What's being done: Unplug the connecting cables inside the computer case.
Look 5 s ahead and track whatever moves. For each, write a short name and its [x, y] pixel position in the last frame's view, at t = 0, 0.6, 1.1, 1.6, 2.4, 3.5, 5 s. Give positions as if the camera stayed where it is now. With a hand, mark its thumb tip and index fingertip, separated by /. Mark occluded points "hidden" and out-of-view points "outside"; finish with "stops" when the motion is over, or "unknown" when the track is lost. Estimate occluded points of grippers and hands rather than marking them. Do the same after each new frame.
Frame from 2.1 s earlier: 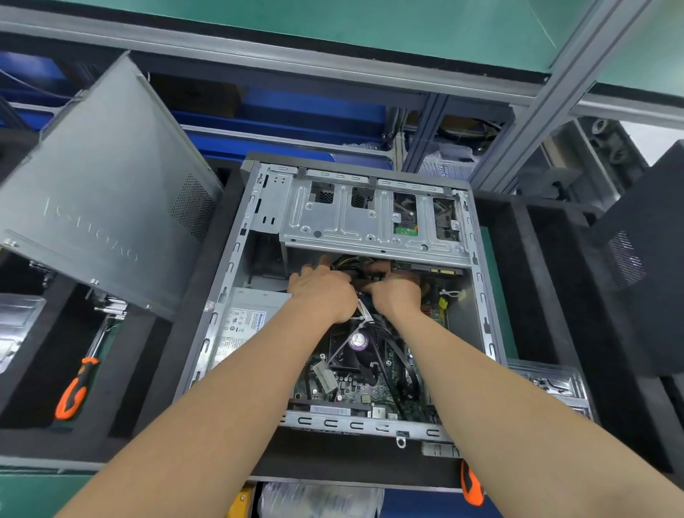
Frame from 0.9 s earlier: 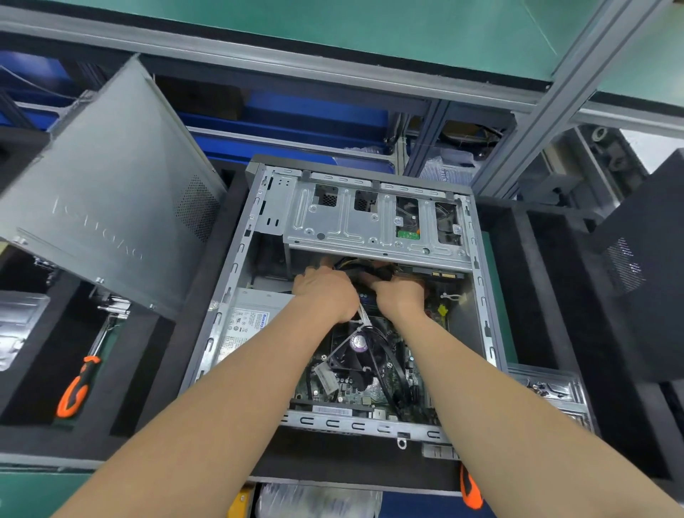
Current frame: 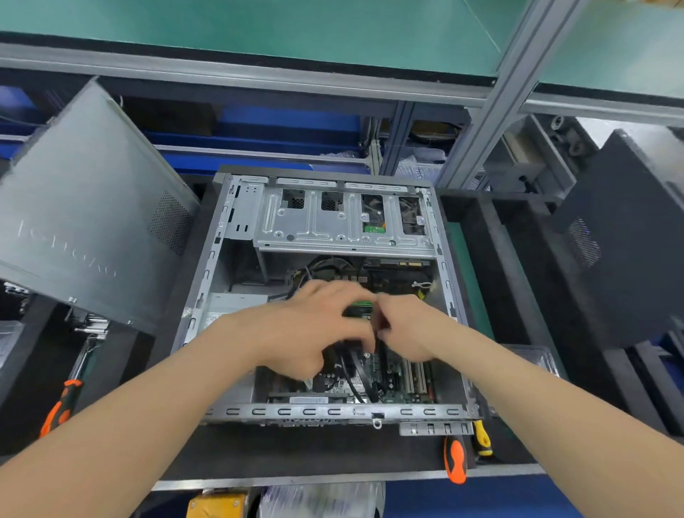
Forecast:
black power cable bundle with orange connector: [342, 326] [309, 301] [312, 314] [305, 304] [303, 300] [266, 286] [285, 274]
left hand: [309, 346]/[367, 346] [327, 339]/[302, 306] [299, 330]/[326, 319] [286, 310]/[328, 307] [298, 307]/[325, 295] [255, 288]/[278, 284] [289, 301]/[283, 319]
right hand: [380, 330]/[378, 321] [370, 402]/[389, 391] [395, 359]/[400, 358] [364, 364]/[361, 370] [351, 381]/[310, 380] [358, 290]/[340, 281] [309, 285]/[310, 280]

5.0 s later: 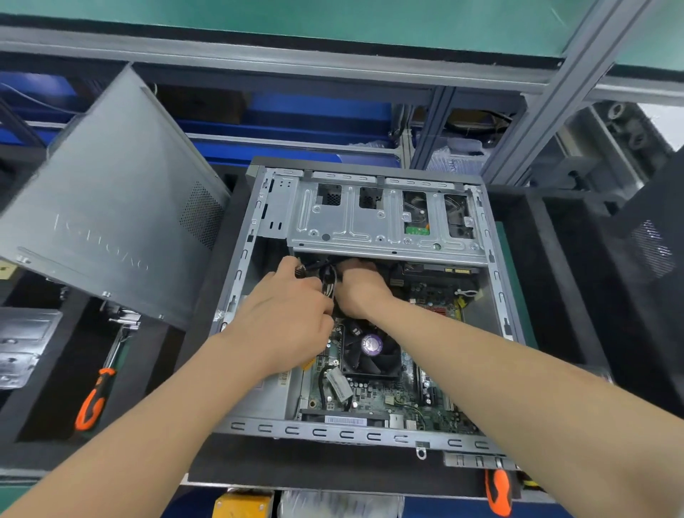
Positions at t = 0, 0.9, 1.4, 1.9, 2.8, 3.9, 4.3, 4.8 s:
black power cable bundle with orange connector: [318, 276] [316, 269] [313, 286] [300, 293] [314, 298] [285, 289] [325, 317] [328, 321]
left hand: [324, 307]/[316, 325] [320, 306]/[324, 313] [291, 290]/[317, 296] [281, 280]/[302, 274] [302, 303]/[330, 306] [246, 264]/[285, 263] [304, 301]/[308, 310] [311, 291]/[303, 321]
right hand: [342, 287]/[342, 281] [330, 278]/[333, 280] [331, 292]/[339, 287] [325, 286]/[336, 295] [323, 323]/[313, 292] [370, 293]/[398, 322] [350, 331]/[347, 315] [376, 329]/[368, 322]

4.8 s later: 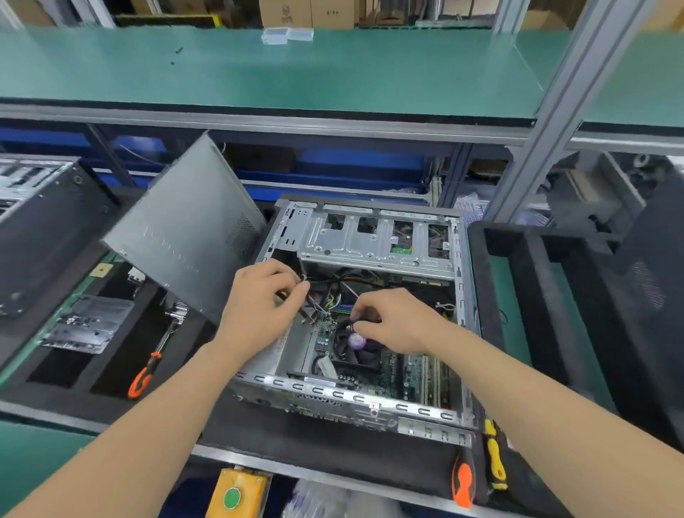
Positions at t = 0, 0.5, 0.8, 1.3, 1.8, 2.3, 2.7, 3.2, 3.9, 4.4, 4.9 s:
black power cable bundle with orange connector: [308, 299] [303, 284] [317, 296] [317, 297] [313, 280] [340, 262] [295, 271] [269, 280] [283, 279] stops
orange and black screwdriver: [463, 477] [463, 477] [463, 477] [463, 477] [463, 477] [463, 477] [463, 477] [463, 477] [463, 477] [465, 477] [461, 463]
left hand: [304, 285]/[297, 307] [266, 293]/[286, 278] [303, 300]/[306, 292] [293, 280]/[291, 278] [289, 262]/[296, 263] [321, 246]/[326, 242] [271, 252]/[285, 251] [339, 284]/[368, 278] [513, 439]/[519, 460] [465, 468]/[477, 469] [453, 476]/[463, 469]
right hand: [355, 322]/[352, 318] [384, 325]/[381, 328] [419, 332]/[413, 338] [421, 334]/[416, 340] [348, 303]/[349, 284] [353, 273]/[357, 265] [392, 280]/[383, 283] [402, 293]/[392, 297] [524, 395]/[521, 406] [484, 467]/[510, 463] [482, 458]/[488, 467]

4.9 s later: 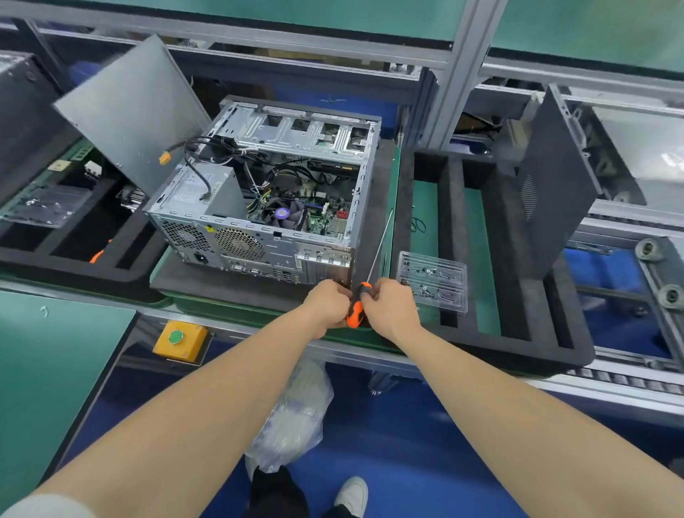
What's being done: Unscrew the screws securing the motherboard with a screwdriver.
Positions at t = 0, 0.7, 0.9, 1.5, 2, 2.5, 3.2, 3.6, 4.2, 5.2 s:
black power cable bundle with orange connector: [214, 150] [214, 150] [214, 150] [214, 150] [214, 150] [214, 150] [241, 185] stops
orange and black screwdriver: [358, 307] [426, 214] [407, 178] [320, 60] outside outside [239, 26] [252, 12] [245, 29] [250, 52]
left hand: [345, 306]/[355, 304] [364, 229]/[383, 227] [308, 179]/[328, 169] [226, 85]/[225, 73] [255, 90]/[254, 89] [255, 109]/[255, 112] [259, 194]/[274, 190] [253, 196]/[263, 194] [251, 205]/[252, 203] [260, 209]/[268, 191]
right hand: [368, 294]/[372, 301] [421, 210]/[429, 207] [397, 172]/[400, 166] [293, 51]/[301, 50] outside outside [215, 16]/[242, 27] [228, 0]/[254, 16] [227, 22]/[249, 32] [229, 50]/[250, 54]

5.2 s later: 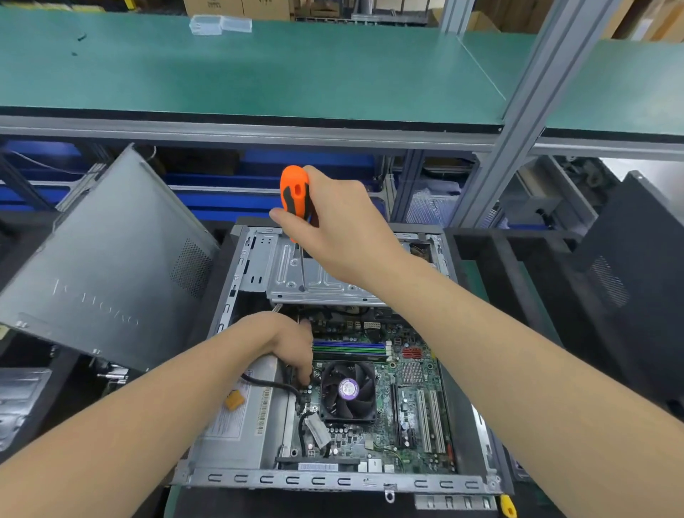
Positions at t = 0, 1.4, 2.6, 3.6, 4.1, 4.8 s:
black power cable bundle with orange connector: [267, 336] [256, 332] [261, 330] [263, 328] [244, 329] [244, 329]
orange and black screwdriver: [296, 201] [290, 202] [286, 205] [282, 199] [289, 200] [290, 204]
left hand: [310, 379]/[304, 331] [311, 378]/[318, 335] [313, 375]/[317, 329] [318, 363]/[319, 327] [304, 248]/[311, 242] [308, 242]/[307, 233]
right hand: [273, 212]/[304, 211] [268, 213]/[299, 215] [265, 219]/[295, 221] [275, 214]/[290, 207] [282, 221]/[293, 215] [264, 216]/[277, 201]

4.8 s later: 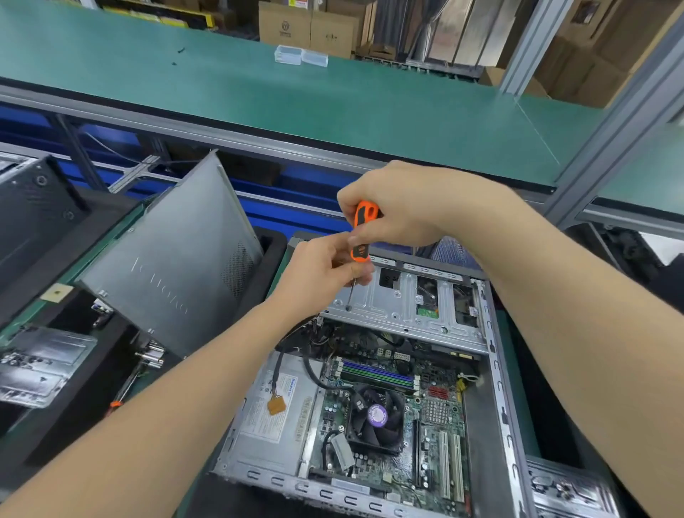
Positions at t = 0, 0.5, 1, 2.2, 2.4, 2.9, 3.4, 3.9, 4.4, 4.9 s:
left hand: [370, 266]/[370, 258] [375, 257]/[375, 262] [373, 250]/[383, 259] [365, 248]/[386, 248] [364, 248]/[385, 251] [363, 256]/[375, 267] [362, 248]/[381, 253] [361, 250]/[380, 259] [362, 245]/[380, 258] [373, 247]/[379, 263]
right hand: [345, 237]/[358, 226] [348, 205]/[361, 206] [352, 230]/[369, 222] [355, 246]/[361, 239] [364, 249]/[365, 245] [356, 206]/[366, 202] [353, 247]/[355, 243] [328, 187]/[375, 198] [351, 231]/[366, 230] [357, 249]/[361, 239]

